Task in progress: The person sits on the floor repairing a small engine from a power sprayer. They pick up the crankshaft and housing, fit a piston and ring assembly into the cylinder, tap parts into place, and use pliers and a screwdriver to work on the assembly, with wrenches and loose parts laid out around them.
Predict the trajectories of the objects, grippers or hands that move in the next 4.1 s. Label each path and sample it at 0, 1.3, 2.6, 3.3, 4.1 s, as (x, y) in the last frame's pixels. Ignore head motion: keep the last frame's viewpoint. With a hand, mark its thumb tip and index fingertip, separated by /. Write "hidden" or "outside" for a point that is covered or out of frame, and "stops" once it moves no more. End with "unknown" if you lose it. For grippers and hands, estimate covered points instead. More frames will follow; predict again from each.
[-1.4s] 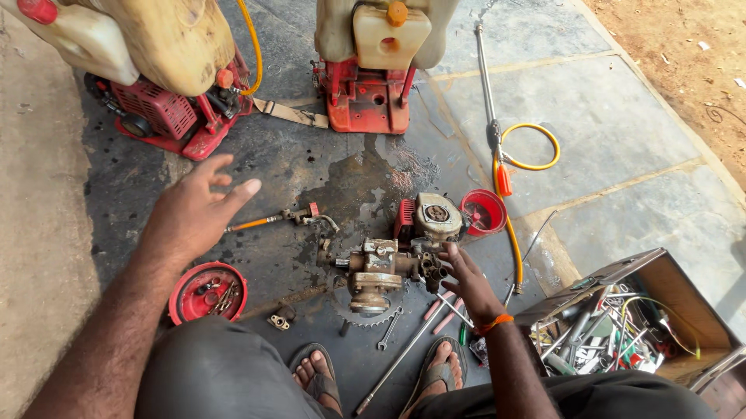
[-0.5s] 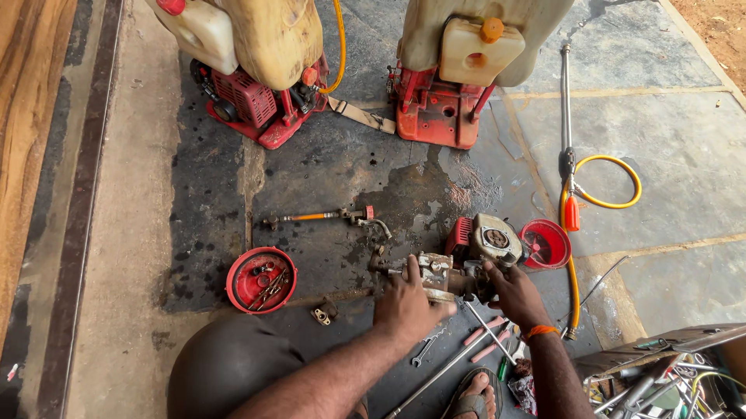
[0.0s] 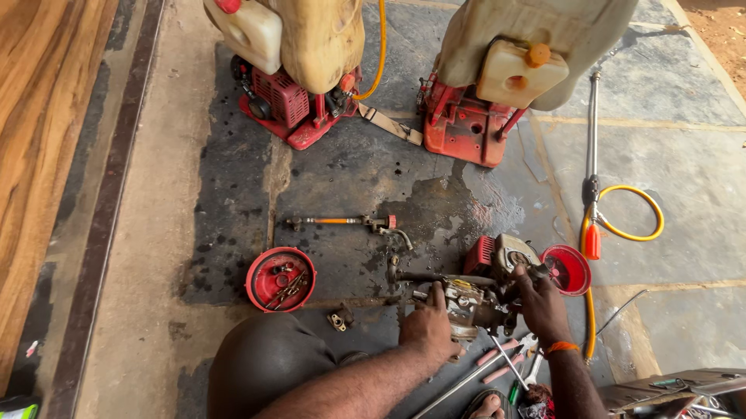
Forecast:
dark flanged metal cylinder: (499, 317) (495, 324) (500, 337) (519, 382) (451, 394)
dark pipe with elbow fitting: (443, 277) (342, 250) stops
left hand: (460, 356)/(430, 282) (451, 339)/(441, 283) (454, 344)/(448, 285) (450, 343)/(442, 287) (442, 341)/(432, 282)
right hand: (515, 266)/(510, 275) (491, 313)/(488, 312) (491, 332)/(491, 346) (504, 360)/(498, 368) (436, 385)/(436, 376)

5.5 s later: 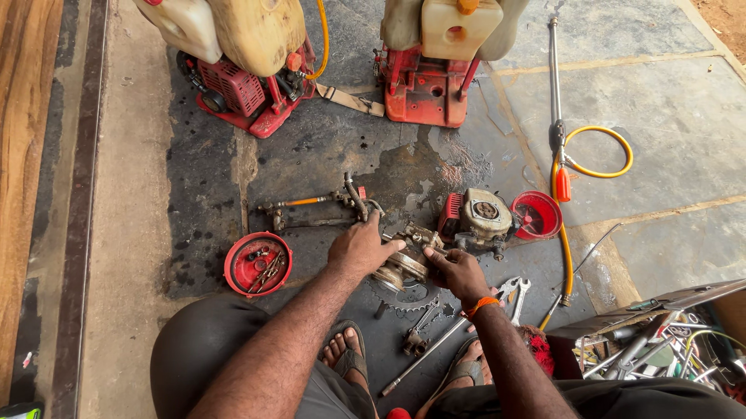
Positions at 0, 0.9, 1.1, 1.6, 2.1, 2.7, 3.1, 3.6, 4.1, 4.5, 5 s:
metal pump crankcase housing: (408, 256) (414, 257) (419, 253) (430, 223) (453, 196) (454, 208) (431, 219) (425, 244) (424, 245) (415, 235) (406, 227)
left hand: (403, 244)/(372, 211) (421, 268)/(394, 234) (427, 263)/(397, 228) (442, 224)/(416, 199) (412, 203)/(424, 162) (403, 196)/(425, 177) (435, 240)/(410, 203) (435, 272)/(402, 234) (432, 278)/(428, 204) (424, 261)/(407, 205) (419, 250)/(398, 196)
right hand: (428, 250)/(431, 262) (414, 290)/(428, 266) (429, 287)/(432, 262) (455, 257)/(455, 240) (445, 286)/(458, 236) (426, 287)/(445, 233) (454, 233)/(447, 228) (433, 251)/(435, 246) (426, 250)/(430, 233) (405, 302)/(429, 258) (389, 311)/(404, 271)

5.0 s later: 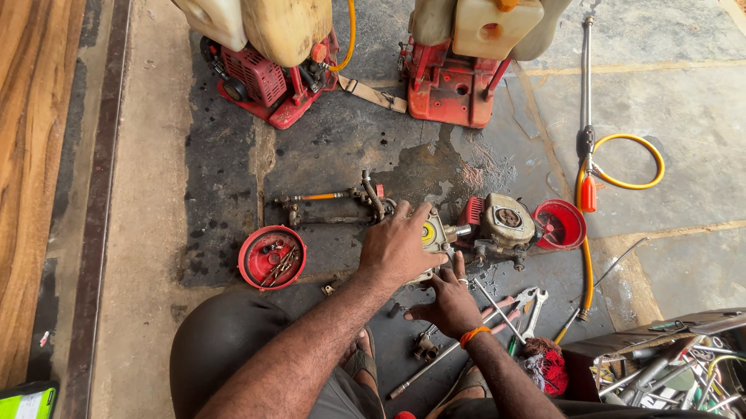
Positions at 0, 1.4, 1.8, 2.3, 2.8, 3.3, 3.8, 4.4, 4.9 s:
metal pump crankcase housing: (431, 236) (455, 251) (456, 251) (451, 241) (453, 238) (460, 255) (454, 255) (453, 253) (459, 251)
T-handle socket wrench: (438, 358) (438, 358) (438, 358) (438, 358) (474, 347) (568, 304) (626, 283) (585, 279) (600, 259)
left hand: (443, 261)/(424, 203) (453, 276)/(442, 221) (455, 279)/(444, 222) (456, 269)/(445, 216) (458, 268)/(447, 212) (470, 283)/(454, 227) (462, 277)/(454, 228) (467, 278)/(450, 227) (474, 274)/(447, 223)
right hand: (405, 318)/(422, 278) (523, 354)/(564, 350) (553, 356)/(572, 352) (462, 328)/(477, 335) (482, 311)/(484, 316) (661, 265)/(595, 277) outside (724, 166)/(687, 156) (732, 164)/(719, 170)

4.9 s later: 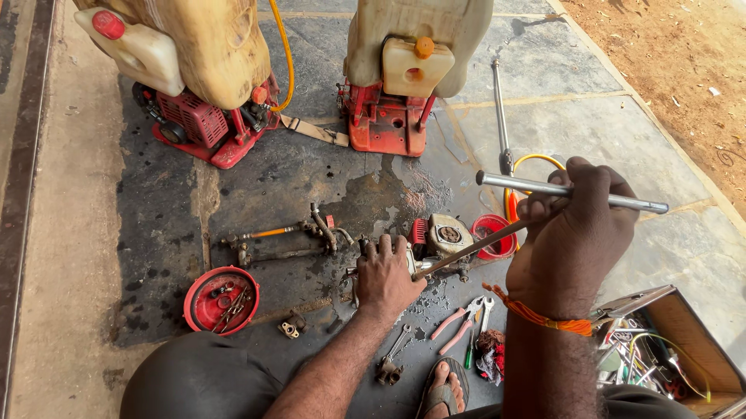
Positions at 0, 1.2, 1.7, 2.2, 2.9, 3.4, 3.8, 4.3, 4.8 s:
metal pump crankcase housing: (408, 263) (376, 279) (378, 296) (380, 285) (373, 271) (375, 264) stops
dark flanged metal cylinder: (388, 371) (388, 371) (388, 371) (388, 371) (387, 368) (404, 373) (444, 330) (409, 305) (415, 300)
T-handle socket wrench: (495, 236) (506, 300) (468, 337) (442, 352) stops
left hand: (424, 284)/(395, 240) (392, 257)/(364, 235) (390, 264)/(361, 258) (395, 249)/(364, 245) (351, 224)/(346, 242) (395, 211)/(373, 203) (422, 278)/(427, 300) (406, 272)/(418, 289) (407, 272)/(418, 292)
right hand: (584, 165)/(578, 170) (602, 239)/(579, 248) (545, 278)/(519, 295) (462, 289)/(473, 311) (382, 375)/(388, 351) (392, 374)/(390, 370) (461, 351)/(440, 324) (434, 320)/(445, 280) (428, 317)/(437, 277)

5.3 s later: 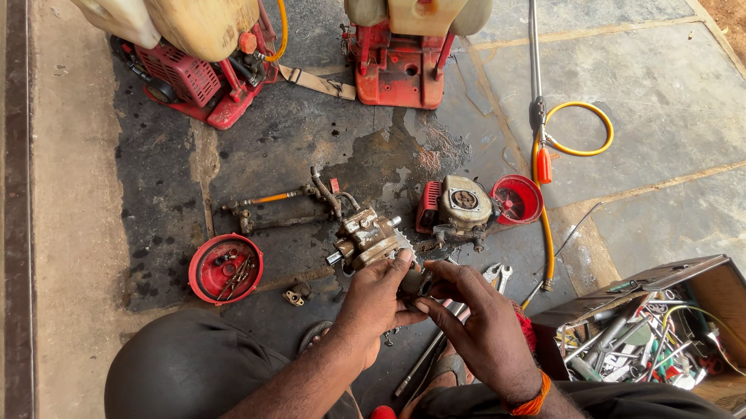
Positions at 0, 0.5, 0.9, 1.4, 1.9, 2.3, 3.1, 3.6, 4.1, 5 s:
dark flanged metal cylinder: (413, 280) (412, 283) (410, 275) (399, 266) (405, 281) (407, 282) (406, 279) (409, 277) (406, 276) (403, 273)
small oval flange plate: hidden (427, 283) (431, 282) (444, 284) (441, 294) (448, 298) (447, 297) (419, 292) (416, 280) (415, 273)
left hand: (405, 254)/(420, 278) (403, 255)/(415, 271) (401, 250)/(409, 258) (383, 239)/(401, 253) (400, 247)/(411, 264) (403, 250)/(412, 266) (399, 248)/(409, 264) (397, 255)/(414, 271) (389, 255)/(407, 263) (385, 251)/(401, 260)
right hand: (422, 309)/(431, 265) (423, 305)/(429, 264) (437, 290)/(439, 265) (472, 282)/(452, 258) (466, 297)/(450, 268) (459, 292)/(444, 272) (456, 300)/(447, 276) (423, 314)/(423, 288) (407, 301)/(415, 279) (405, 292)/(417, 277)

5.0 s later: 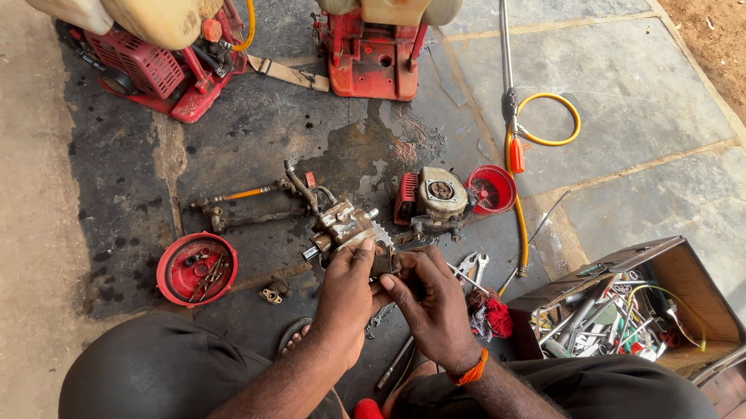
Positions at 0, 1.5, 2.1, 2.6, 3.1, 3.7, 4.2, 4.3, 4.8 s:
dark flanged metal cylinder: (381, 263) (383, 251) (375, 260) (373, 261) (373, 261) (377, 265) (365, 253) (372, 259) (382, 263)
green-handled screwdriver: hidden (464, 298) (399, 283) (391, 284) (386, 284) (387, 286) (411, 270) (411, 273) (406, 285)
left hand: (362, 242)/(379, 251) (368, 229)/(391, 246) (357, 235)/(376, 247) (353, 238)/(373, 250) (353, 239)/(372, 252) (360, 240)/(380, 249) (344, 226)/(365, 241) (349, 231)/(370, 244) (362, 241)/(381, 251)
right hand: (384, 283)/(395, 267) (456, 278)/(454, 292) (396, 294)/(389, 307) (382, 295)/(393, 302) (379, 294)/(390, 303) (383, 294)/(384, 298) (408, 277)/(397, 283) (401, 282)/(393, 272) (382, 288)/(388, 269)

